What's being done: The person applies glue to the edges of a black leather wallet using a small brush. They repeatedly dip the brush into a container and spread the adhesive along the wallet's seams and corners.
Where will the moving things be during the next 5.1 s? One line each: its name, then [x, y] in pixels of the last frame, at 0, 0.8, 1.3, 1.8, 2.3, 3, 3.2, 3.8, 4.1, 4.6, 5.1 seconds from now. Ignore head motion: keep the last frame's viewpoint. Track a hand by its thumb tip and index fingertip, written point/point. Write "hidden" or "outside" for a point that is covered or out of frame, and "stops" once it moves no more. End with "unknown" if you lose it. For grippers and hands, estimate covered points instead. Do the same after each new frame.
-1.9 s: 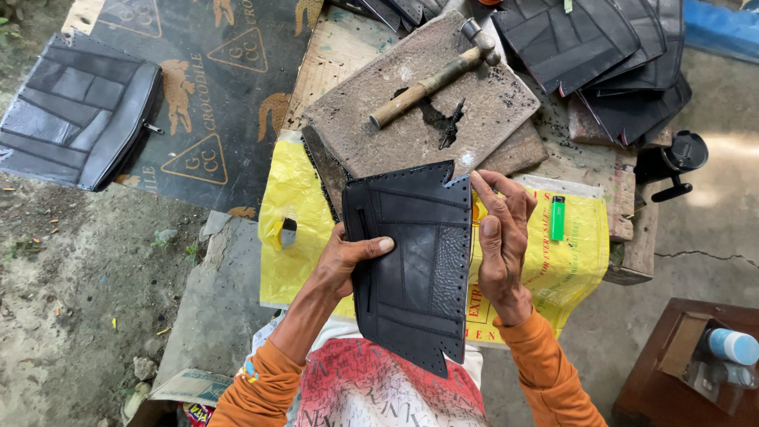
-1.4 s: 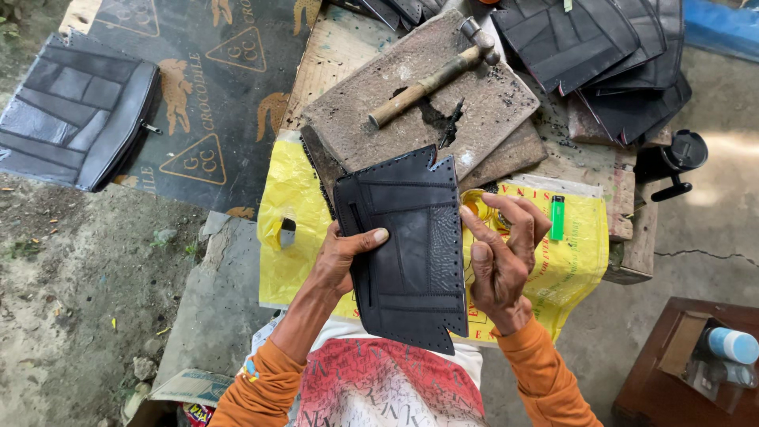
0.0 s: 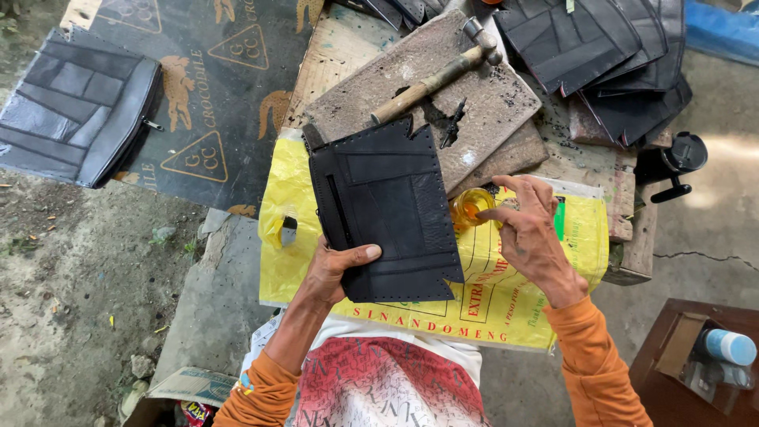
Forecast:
black patchwork leather wallet with punched edges: [384, 215] [396, 213] [401, 212] [410, 221] [396, 205] [388, 194] [377, 188] [384, 197] [388, 198] [391, 196] [382, 191]
left hand: [375, 251]/[375, 222] [386, 247]/[383, 218] [390, 246]/[389, 215] [397, 256]/[398, 225] [385, 241]/[383, 207] [381, 231]/[379, 204] [372, 226]/[367, 201] [374, 232]/[374, 207] [378, 232]/[376, 207] [382, 231]/[380, 204] [374, 226]/[372, 200]
right hand: [507, 225]/[481, 219] [494, 222]/[485, 211] [471, 222]/[469, 187] [497, 205]/[478, 168] [485, 236]/[463, 196] [466, 267]/[467, 230] [505, 242]/[487, 230] [514, 219]/[491, 214] [514, 222]/[493, 217] [480, 234]/[466, 204] [474, 256]/[463, 227]

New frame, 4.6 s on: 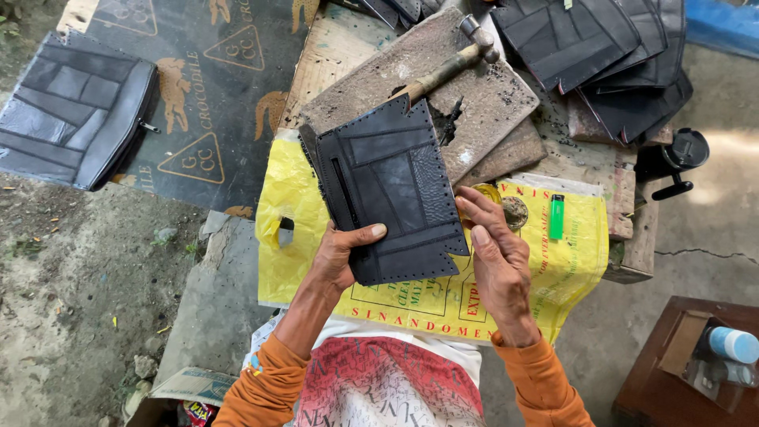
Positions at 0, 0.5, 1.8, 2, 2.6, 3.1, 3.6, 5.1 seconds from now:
black patchwork leather wallet with punched edges: [389, 195] [380, 189] [377, 190] [374, 186] [386, 194] [383, 201] [408, 222] [377, 182]
left hand: [380, 230]/[378, 203] [373, 225]/[370, 199] [370, 225]/[364, 198] [367, 222]/[356, 199] [375, 230]/[371, 202] [370, 234]/[361, 207] [388, 253]/[384, 221] [371, 217]/[360, 195]
right hand: [478, 232]/[464, 202] [472, 253]/[460, 225] [475, 250]/[458, 220] [475, 250]/[459, 221] [484, 255]/[458, 218] [502, 232]/[494, 217] [501, 213]/[503, 183] [495, 256]/[471, 239]

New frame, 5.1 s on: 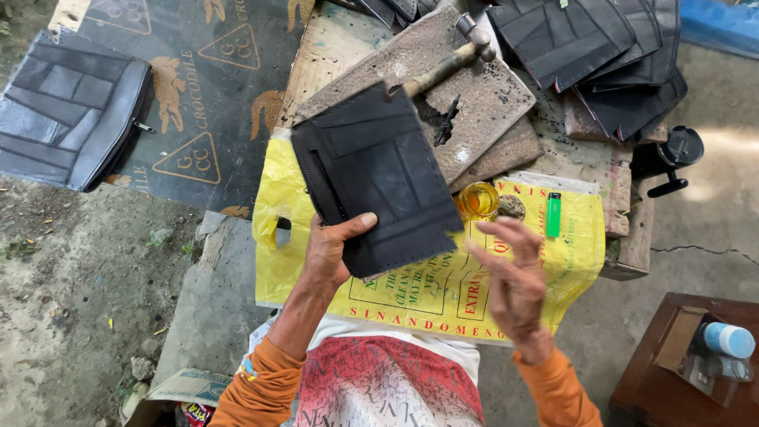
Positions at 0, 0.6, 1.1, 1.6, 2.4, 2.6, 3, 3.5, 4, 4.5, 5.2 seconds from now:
black patchwork leather wallet with punched edges: [375, 183] [389, 214] [402, 235] [409, 245] [409, 242] [409, 241] [409, 241] [408, 234] [409, 230] [406, 226] [409, 223]
left hand: [369, 218]/[358, 196] [368, 240]/[367, 216] [376, 261]/[374, 234] [376, 269]/[369, 238] [377, 266]/[369, 233] [378, 266]/[373, 233] [378, 264]/[366, 232] [379, 259]/[371, 228] [380, 256]/[371, 225] [378, 253]/[373, 221] [384, 252]/[382, 225]
right hand: [493, 257]/[469, 240] [512, 214]/[482, 208] [516, 212]/[495, 216] [506, 205]/[491, 179] [509, 214]/[486, 203] [511, 213]/[483, 203] [517, 209]/[487, 188] [508, 217]/[477, 214] [509, 217]/[479, 207] [510, 221]/[490, 215] [499, 221]/[486, 196]

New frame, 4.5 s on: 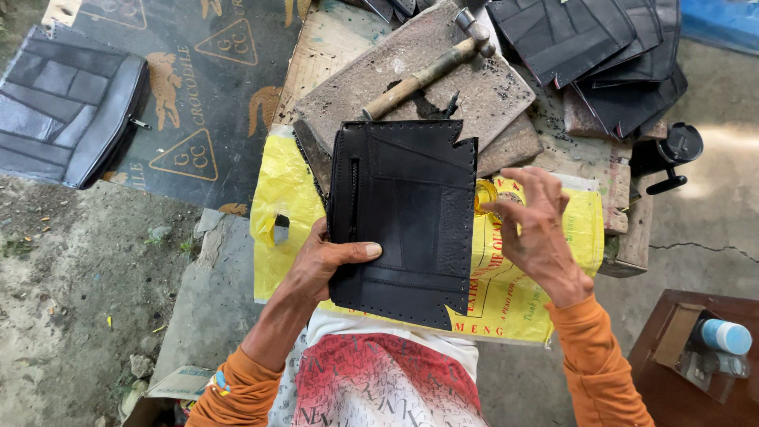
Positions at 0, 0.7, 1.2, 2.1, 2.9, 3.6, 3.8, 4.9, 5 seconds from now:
black patchwork leather wallet with punched edges: [403, 221] [406, 218] [407, 220] [404, 212] [401, 206] [395, 200] [390, 192] stops
left hand: [375, 249]/[369, 217] [381, 248]/[378, 220] [380, 248]/[373, 220] [379, 242]/[367, 212] [377, 235]/[364, 206] [374, 229]/[360, 199] [367, 224]/[359, 198] [378, 243]/[377, 206] [376, 243]/[377, 206]
right hand: [508, 215]/[488, 208] [497, 215]/[483, 190] [500, 212]/[477, 183] [504, 218]/[471, 205] [509, 220]/[470, 221] [503, 232]/[466, 237] [511, 212]/[485, 217] [486, 227]/[467, 208] [486, 226]/[467, 211]

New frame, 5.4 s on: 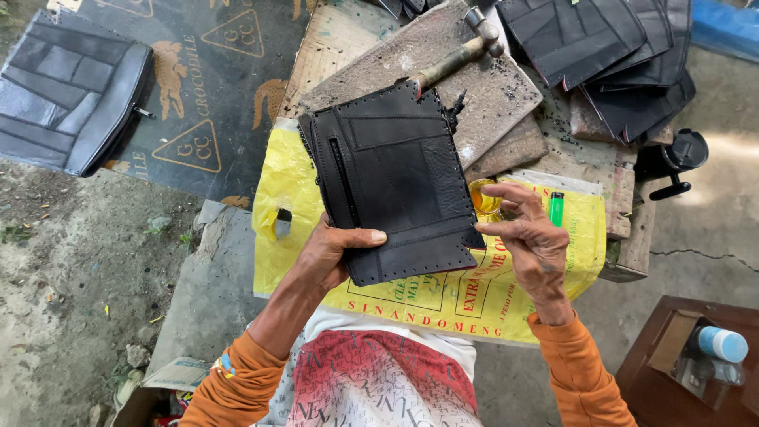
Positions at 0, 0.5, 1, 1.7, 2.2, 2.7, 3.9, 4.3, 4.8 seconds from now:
black patchwork leather wallet with punched edges: [395, 186] [397, 189] [396, 188] [392, 186] [391, 188] [369, 161] [391, 183] [396, 187] [410, 201]
left hand: [380, 237]/[382, 201] [380, 240]/[382, 202] [379, 237]/[382, 201] [374, 232]/[378, 198] [373, 231]/[375, 196] [352, 212]/[359, 186] [385, 229]/[381, 220] [386, 230]/[381, 228] [395, 240]/[391, 230]
right hand: [496, 229]/[479, 222] [500, 222]/[473, 208] [504, 223]/[472, 215] [514, 219]/[474, 220] [513, 229]/[475, 229] [520, 206]/[501, 207] [485, 198]/[477, 156] [487, 204]/[479, 159] [501, 198]/[493, 127]

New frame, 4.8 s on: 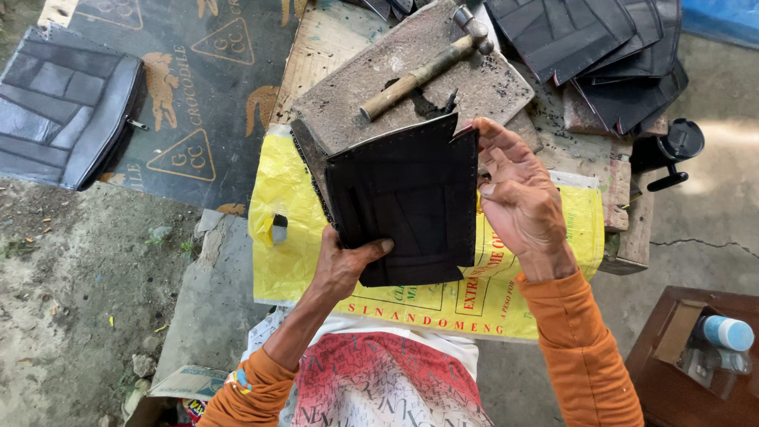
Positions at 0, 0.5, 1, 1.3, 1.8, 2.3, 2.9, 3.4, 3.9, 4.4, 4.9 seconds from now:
black patchwork leather wallet with punched edges: [403, 203] [386, 186] [371, 169] [367, 166] [337, 153] [356, 167] [387, 243] [373, 269] [378, 276] [381, 271] [382, 270]
left hand: [389, 243]/[386, 233] [376, 231]/[364, 207] [361, 216]/[341, 193] [358, 214]/[337, 193] [354, 206]/[330, 176] [378, 217]/[350, 190] [408, 239]/[416, 160] [390, 225]/[400, 205] [391, 230]/[402, 209] [393, 226]/[403, 203] [397, 226]/[411, 199]
right hand: [491, 197]/[480, 127] [485, 226]/[464, 168] [492, 253]/[467, 216] [490, 256]/[467, 219] [516, 223]/[530, 179] [429, 206]/[482, 168] [466, 225]/[520, 139] [534, 206]/[521, 185] [505, 210]/[474, 202] [511, 211]/[483, 208] [516, 203]/[493, 208]

